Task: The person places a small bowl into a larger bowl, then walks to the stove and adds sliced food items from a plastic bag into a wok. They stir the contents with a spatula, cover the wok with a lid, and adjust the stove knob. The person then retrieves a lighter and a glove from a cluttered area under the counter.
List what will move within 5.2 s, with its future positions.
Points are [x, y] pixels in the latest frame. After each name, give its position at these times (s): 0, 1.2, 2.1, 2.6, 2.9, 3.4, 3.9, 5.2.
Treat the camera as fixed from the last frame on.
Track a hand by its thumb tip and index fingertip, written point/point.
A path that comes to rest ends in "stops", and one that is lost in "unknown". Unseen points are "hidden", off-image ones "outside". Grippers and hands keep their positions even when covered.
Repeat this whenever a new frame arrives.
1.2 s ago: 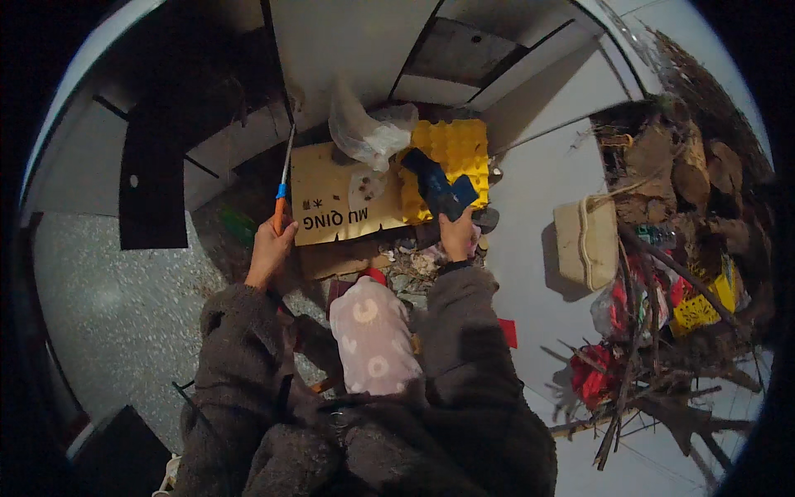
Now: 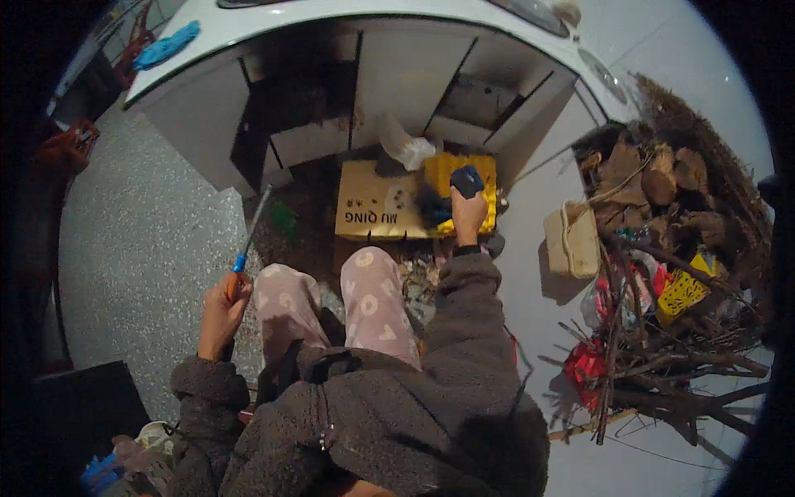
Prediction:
orange and blue long lighter: [240, 263] [162, 345] [163, 330] [195, 292] [209, 274] [214, 292] [227, 268] [436, 238]
dark blue and black gloves: [455, 193] [173, 334] [162, 343] [151, 423] [158, 459] [150, 468] [160, 466] hidden
left hand: [247, 291]/[244, 290] [181, 358]/[192, 350] [188, 335]/[185, 329] [147, 416]/[139, 416] [153, 463]/[163, 481] [153, 474]/[149, 483] [145, 464]/[146, 468] [341, 247]/[343, 237]
right hand: [456, 188]/[467, 194] [179, 335]/[178, 333] [196, 349]/[188, 333] [216, 317]/[217, 305] [230, 299]/[232, 293] [229, 311]/[235, 305] [245, 298]/[254, 290] [417, 259]/[407, 262]

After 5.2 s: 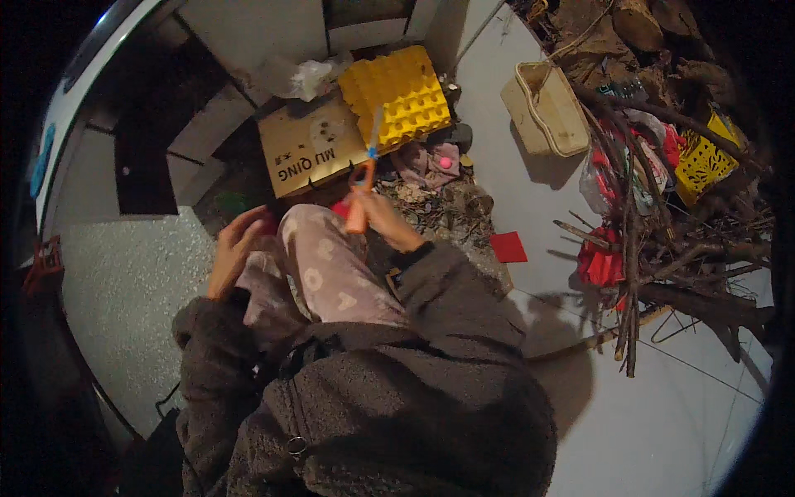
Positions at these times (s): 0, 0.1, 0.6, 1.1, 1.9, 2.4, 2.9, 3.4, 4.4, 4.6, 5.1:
orange and blue long lighter: [370, 162] [341, 143] [317, 153] [318, 171] [316, 150] [259, 170] [249, 182] [263, 167] [199, 144] [199, 154] [210, 145]
crumpled beige cloth: [462, 201] [462, 201] [462, 201] [462, 201] [467, 149] [456, 141] [220, 132] [176, 89] [175, 87] [176, 87] [263, 150]
left hand: [260, 227]/[263, 212] [299, 200]/[297, 184] [293, 191]/[294, 185] [295, 198]/[291, 195] [289, 194]/[286, 185] [244, 225]/[240, 214] [258, 204]/[258, 206] [266, 173]/[264, 173] [224, 165]/[227, 169] [227, 170]/[226, 175] [242, 162]/[247, 159]
right hand: [356, 194]/[348, 202] [328, 180]/[316, 187] [369, 184]/[367, 180] [404, 216]/[410, 212] [486, 163]/[475, 151] [483, 137]/[458, 123] [224, 115]/[223, 110] [179, 70]/[172, 69] [216, 112]/[216, 106] [181, 103]/[178, 93] [265, 128]/[263, 122]

